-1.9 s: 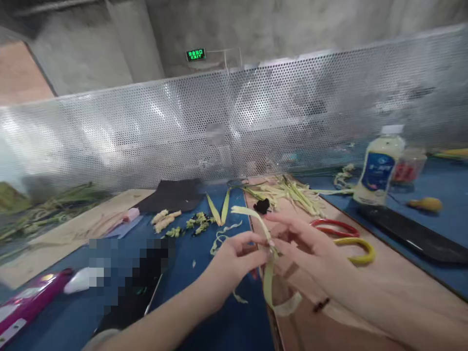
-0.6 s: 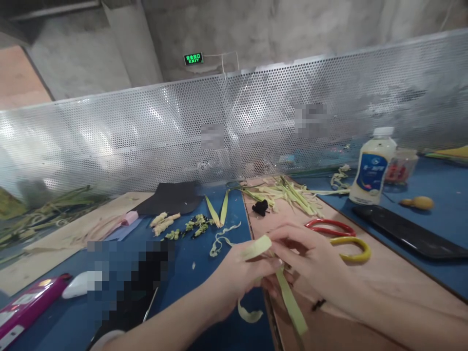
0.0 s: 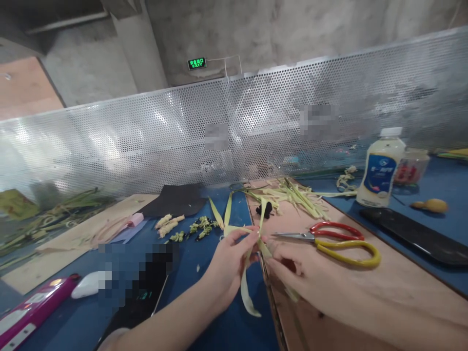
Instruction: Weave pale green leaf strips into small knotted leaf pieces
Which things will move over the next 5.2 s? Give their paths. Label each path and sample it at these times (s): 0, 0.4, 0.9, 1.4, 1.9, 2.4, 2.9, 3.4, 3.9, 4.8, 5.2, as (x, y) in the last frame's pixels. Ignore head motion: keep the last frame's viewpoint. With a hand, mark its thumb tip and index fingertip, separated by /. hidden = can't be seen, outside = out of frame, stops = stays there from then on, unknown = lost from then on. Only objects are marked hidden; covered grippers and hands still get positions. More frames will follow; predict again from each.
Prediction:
long pale green leaf strip being woven: (260, 241) (257, 239) (251, 234) (256, 247) (262, 240) (272, 251) (274, 248) (276, 255) (253, 221) (257, 229) (256, 227)
left hand: (259, 232)/(257, 232) (262, 234)/(259, 231) (253, 227)/(250, 226) (263, 236)/(258, 231) (266, 239)/(262, 235) (272, 242)/(272, 249) (272, 244)/(273, 249) (284, 258)/(276, 260) (257, 219)/(258, 216) (264, 231)/(260, 227) (260, 225)/(257, 221)
right hand: (271, 259)/(287, 279) (276, 249)/(296, 268) (285, 255)/(274, 252) (257, 271)/(281, 298) (271, 234)/(271, 244) unknown

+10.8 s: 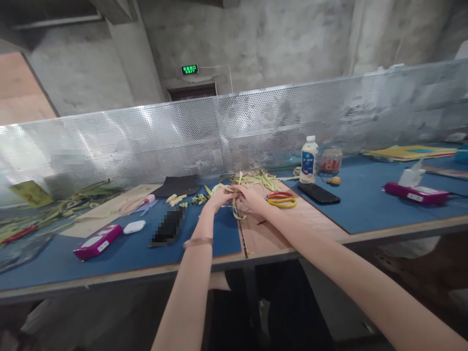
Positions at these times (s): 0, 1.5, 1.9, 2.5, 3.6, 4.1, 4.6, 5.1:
left hand: (241, 195)/(240, 190) (238, 193)/(236, 192) (238, 193)/(236, 193) (233, 188)/(232, 185) (235, 189)/(237, 189) (237, 192)/(237, 191) stops

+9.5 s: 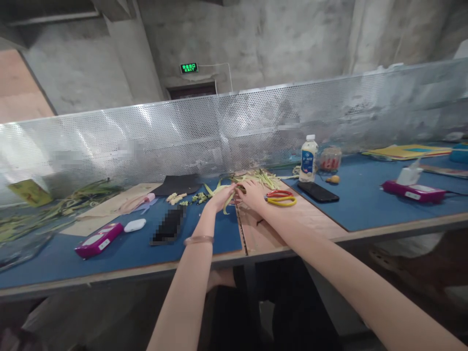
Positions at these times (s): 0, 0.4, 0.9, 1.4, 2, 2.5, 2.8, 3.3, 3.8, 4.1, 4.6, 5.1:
long pale green leaf strip being woven: (235, 190) (240, 188) (253, 182) (251, 182) (250, 183) (249, 183) (249, 183) (248, 183) (248, 184) (247, 185) (246, 187) (243, 187)
V-shaped leaf piece with two pointed blades: (212, 190) (212, 190) (212, 190) (216, 186) (223, 182) stops
cluster of small green knotted leaf pieces: (195, 199) (195, 199) (195, 199) (195, 199) (204, 196) stops
right hand: (237, 189)/(238, 186) (239, 185)/(241, 183) (251, 178)/(253, 177) (252, 180)/(251, 178) (251, 183)/(248, 180) (251, 184)/(247, 181) (251, 185)/(247, 181) (250, 184)/(247, 182) (250, 185)/(246, 182) (248, 187)/(245, 184) (245, 186)/(244, 185) (246, 183)/(242, 182)

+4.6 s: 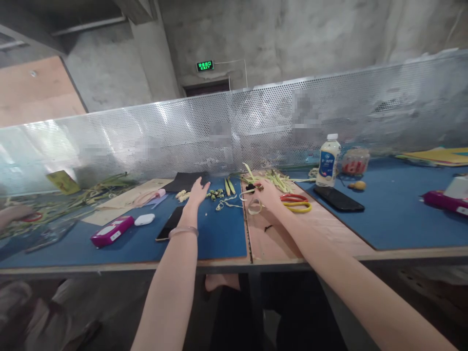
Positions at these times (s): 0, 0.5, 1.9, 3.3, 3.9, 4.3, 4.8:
long pale green leaf strip being woven: (256, 188) (252, 188) (249, 188) stops
left hand: (209, 183)/(202, 178) (248, 189)/(250, 190) (248, 191)/(245, 189) (251, 193)/(249, 193) (248, 193)/(246, 190) (248, 193)/(247, 192) (249, 189)/(249, 185)
right hand: (255, 187)/(254, 186) (256, 184)/(251, 183) (251, 183)/(250, 182) (250, 192)/(245, 182) (244, 198)/(240, 182) (247, 189)/(244, 186) (249, 186)/(248, 184)

